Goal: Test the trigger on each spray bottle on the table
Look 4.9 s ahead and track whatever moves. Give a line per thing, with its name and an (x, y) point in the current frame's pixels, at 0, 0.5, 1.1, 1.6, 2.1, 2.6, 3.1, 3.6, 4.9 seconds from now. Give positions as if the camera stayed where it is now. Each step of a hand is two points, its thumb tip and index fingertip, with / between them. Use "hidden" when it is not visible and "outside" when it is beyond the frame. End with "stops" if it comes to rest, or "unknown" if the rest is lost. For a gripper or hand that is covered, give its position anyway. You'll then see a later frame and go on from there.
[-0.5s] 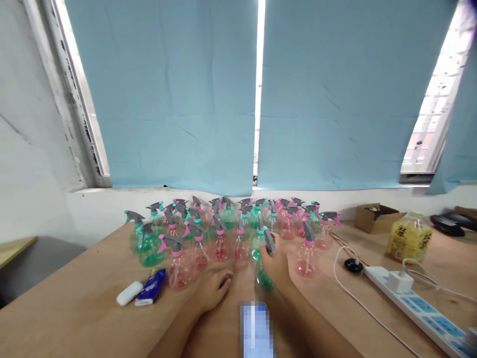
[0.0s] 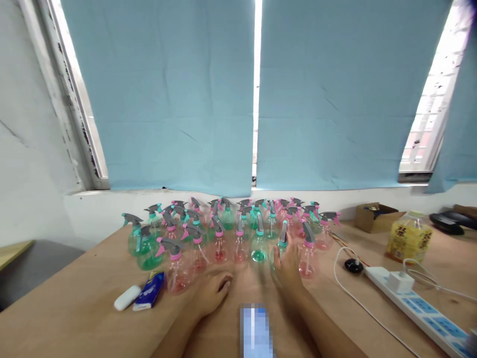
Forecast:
pink spray bottle with gray head: (308, 255) (308, 255) (306, 257) (307, 262) (311, 268) (259, 276) (252, 278) stops
right hand: (278, 248)/(285, 234) (282, 246)/(297, 230) (304, 237)/(313, 228) (306, 241)/(307, 240) (304, 246)/(304, 248) (253, 262)/(245, 258) (247, 262)/(241, 260) (248, 262)/(239, 257) (246, 256)/(244, 256)

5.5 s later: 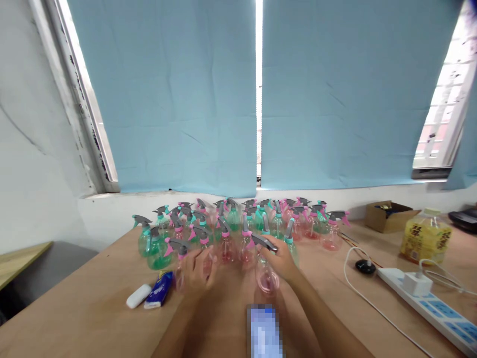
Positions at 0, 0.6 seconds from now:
pink spray bottle with gray head: (266, 270) (321, 267)
left hand: (213, 259)/(210, 247) (189, 246)/(157, 244)
right hand: (260, 247)/(256, 243) (323, 237)/(319, 236)

